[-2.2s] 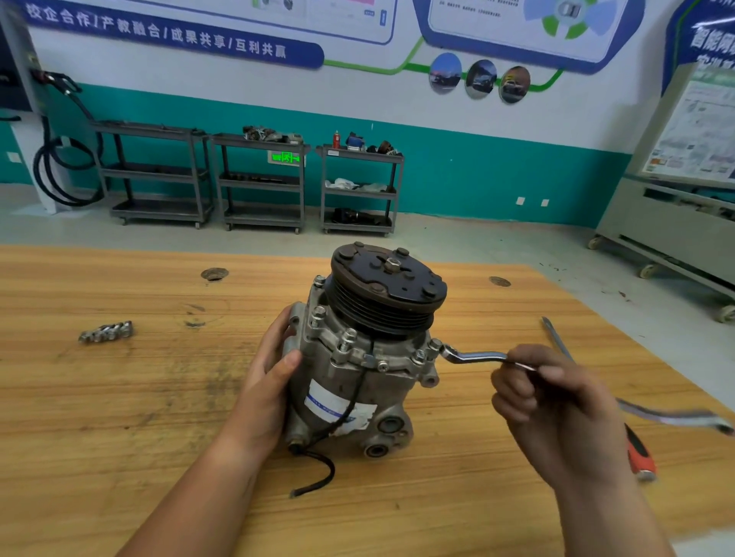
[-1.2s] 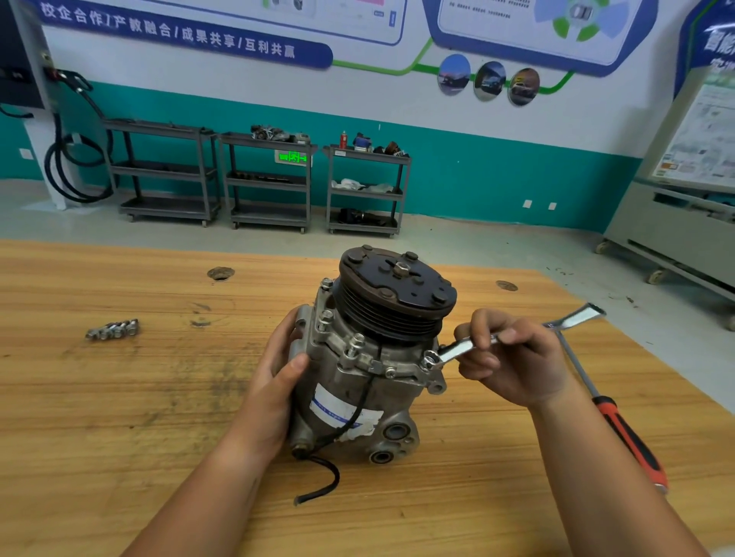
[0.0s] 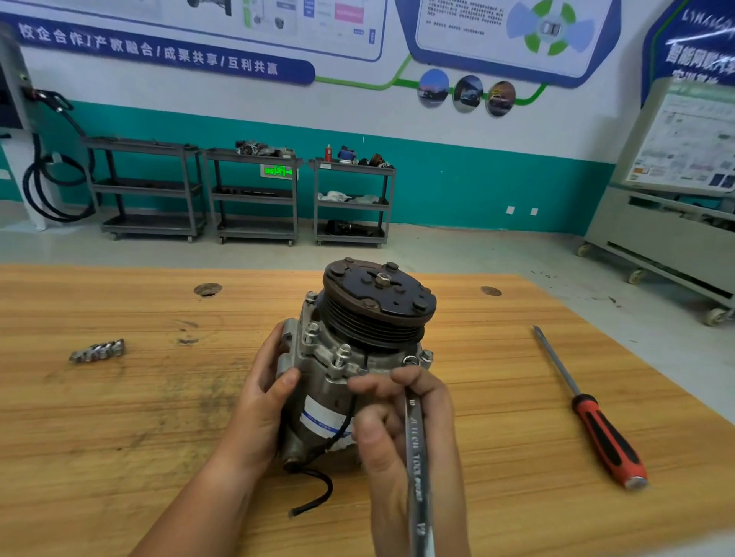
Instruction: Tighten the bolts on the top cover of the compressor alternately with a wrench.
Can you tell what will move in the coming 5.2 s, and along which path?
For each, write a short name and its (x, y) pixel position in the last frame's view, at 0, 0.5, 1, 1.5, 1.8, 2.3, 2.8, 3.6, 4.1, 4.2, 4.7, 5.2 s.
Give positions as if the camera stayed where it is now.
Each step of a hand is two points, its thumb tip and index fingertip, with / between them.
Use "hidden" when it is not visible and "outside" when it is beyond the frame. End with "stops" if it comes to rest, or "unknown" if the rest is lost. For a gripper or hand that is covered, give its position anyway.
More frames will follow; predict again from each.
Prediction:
silver offset ring wrench: (417, 465) (522, 358) (467, 326) (530, 436) (432, 483) (527, 364) (473, 332) (493, 460) (493, 472) (492, 474) (492, 483) (483, 333)
left hand: (307, 383)/(299, 320) (305, 382)/(296, 321) (308, 385)/(298, 321) (310, 387)/(299, 323) (308, 388)/(295, 322) (306, 389)/(297, 323) (324, 395)/(291, 314) (324, 395)/(289, 311) unknown
right hand: (321, 469)/(363, 386) (501, 344)/(480, 347) (443, 317)/(442, 330) (461, 388)/(437, 401) (381, 462)/(363, 454) (506, 368)/(464, 360) (453, 323)/(445, 334) (530, 459)/(452, 444) unknown

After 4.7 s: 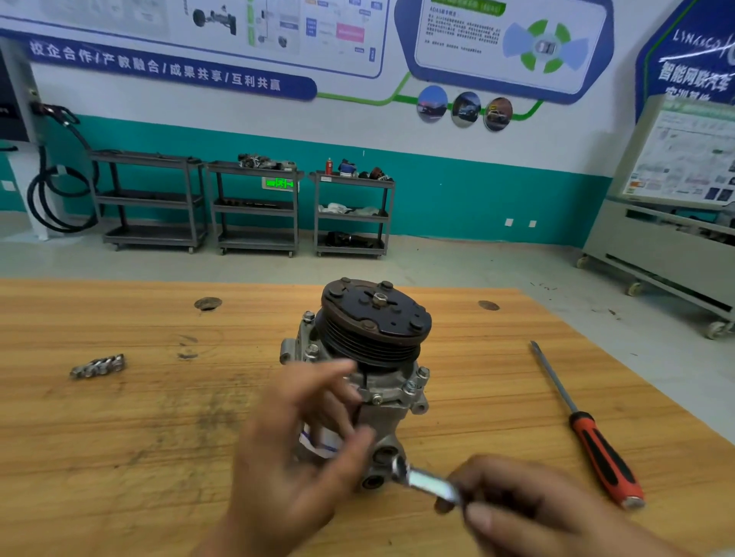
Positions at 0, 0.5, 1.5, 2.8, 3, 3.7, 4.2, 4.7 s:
silver offset ring wrench: (482, 508) (476, 354) (428, 512) (516, 459) (413, 482) (504, 379) (464, 343) (528, 417)
left hand: (365, 416)/(357, 354) (321, 396)/(286, 328) (313, 400)/(289, 338) (305, 402)/(289, 342) (318, 405)/(290, 341) (303, 398)/(286, 341) (312, 399)/(292, 341) (315, 404)/(288, 340)
right hand: (457, 510)/(440, 511) (445, 368)/(426, 375) outside/(395, 486) (442, 409)/(458, 436) (396, 407)/(396, 438) (473, 381)/(460, 389) (440, 362)/(420, 366) (446, 391)/(466, 419)

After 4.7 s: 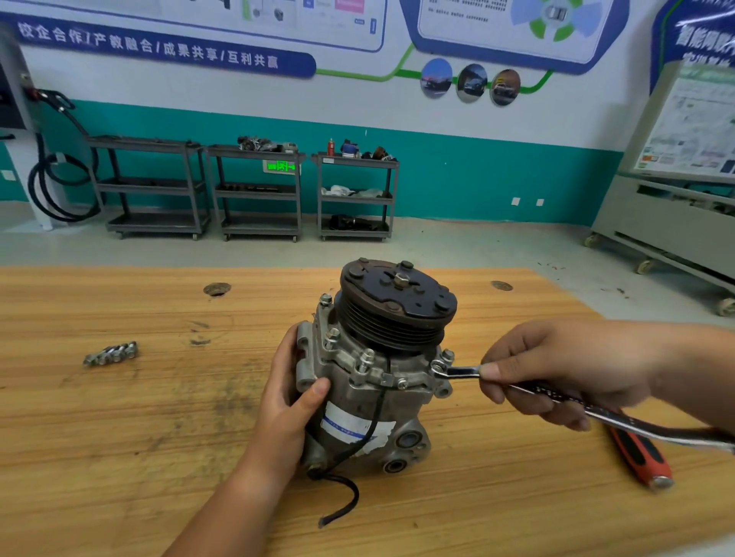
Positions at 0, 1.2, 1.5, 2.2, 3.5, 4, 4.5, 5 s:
silver offset ring wrench: (568, 400) (559, 410) (539, 340) (533, 343) (532, 355) (487, 329) (522, 364) (546, 345)
left hand: (337, 389)/(305, 324) (333, 379)/(309, 323) (311, 377)/(312, 324) (340, 388)/(316, 316) (332, 386)/(311, 321) (333, 389)/(312, 321) (341, 386)/(308, 325) (355, 382)/(301, 334)
right hand: (477, 373)/(499, 403) (515, 403)/(479, 408) (498, 348)/(466, 345) (478, 364)/(491, 361) (487, 365)/(488, 387) (451, 353)/(480, 355) (457, 368)/(505, 383) (491, 350)/(506, 365)

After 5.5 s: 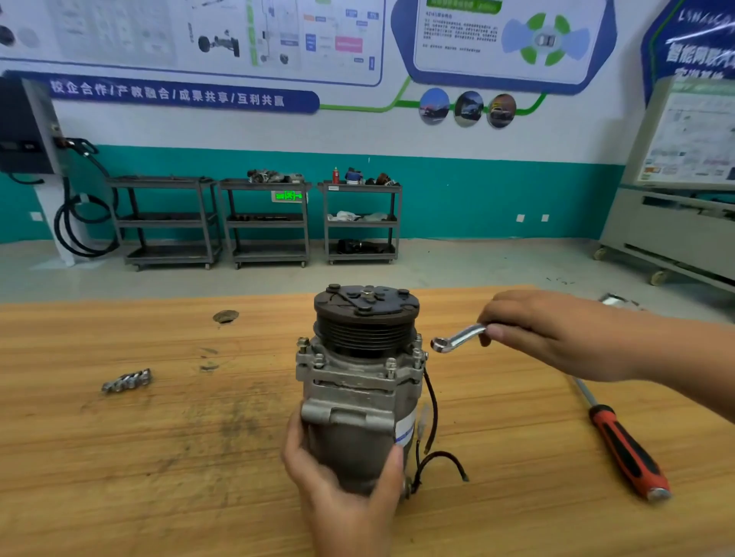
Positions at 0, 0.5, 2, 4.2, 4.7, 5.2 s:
silver offset ring wrench: (528, 318) (478, 291) (512, 300) (606, 382) (465, 303) (467, 300)
left hand: (414, 452)/(302, 401) (284, 340)/(300, 332) (305, 342)/(312, 333) (331, 389)/(311, 337) (324, 392)/(311, 343) (326, 389)/(312, 343)
right hand: (480, 332)/(471, 346) (434, 320)/(444, 334) (465, 314)/(464, 320) (575, 355)/(520, 350) (458, 299)/(442, 308) (452, 300)/(445, 313)

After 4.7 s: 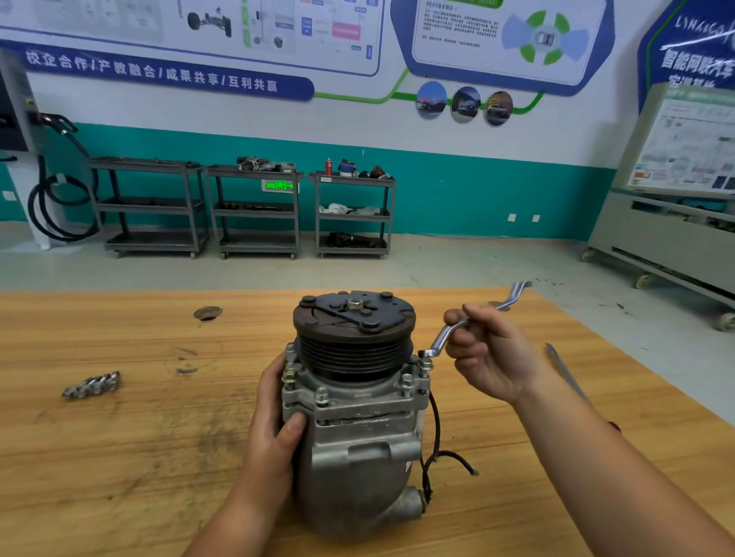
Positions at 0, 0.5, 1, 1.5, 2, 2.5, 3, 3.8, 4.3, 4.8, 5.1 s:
silver offset ring wrench: (478, 316) (481, 313) (556, 348) (496, 463) (558, 354) (476, 315) (508, 322) (585, 389) (485, 314) (479, 301) (463, 299)
left hand: (316, 418)/(301, 353) (318, 414)/(302, 352) (317, 420)/(303, 357) (317, 416)/(301, 355) (314, 421)/(302, 354) (317, 413)/(302, 352) (320, 415)/(304, 357) (313, 410)/(301, 353) (307, 399)/(296, 350) stops
right hand: (470, 312)/(450, 320) (464, 313)/(453, 325) (494, 334)/(460, 345) (408, 385)/(417, 337) (513, 324)/(505, 324) (469, 313)/(445, 322) (479, 322)/(459, 339) (534, 350)/(496, 340) (459, 296)/(456, 320) (453, 281)/(455, 309) (428, 291)/(438, 312)

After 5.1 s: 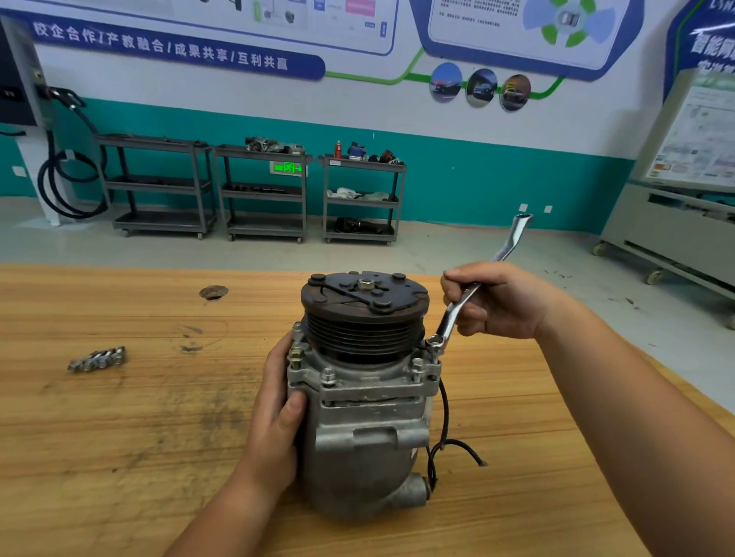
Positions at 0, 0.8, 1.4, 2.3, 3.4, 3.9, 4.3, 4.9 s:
silver offset ring wrench: (479, 283) (584, 390) (594, 346) (472, 303) (551, 464) (547, 332) (571, 350) (610, 366)
right hand: (442, 274)/(452, 295) (517, 345)/(466, 354) (562, 302)/(522, 319) (440, 286)/(457, 304) (504, 421)/(473, 362) (512, 313)/(497, 298) (544, 346)/(523, 316) (593, 377)/(552, 355)

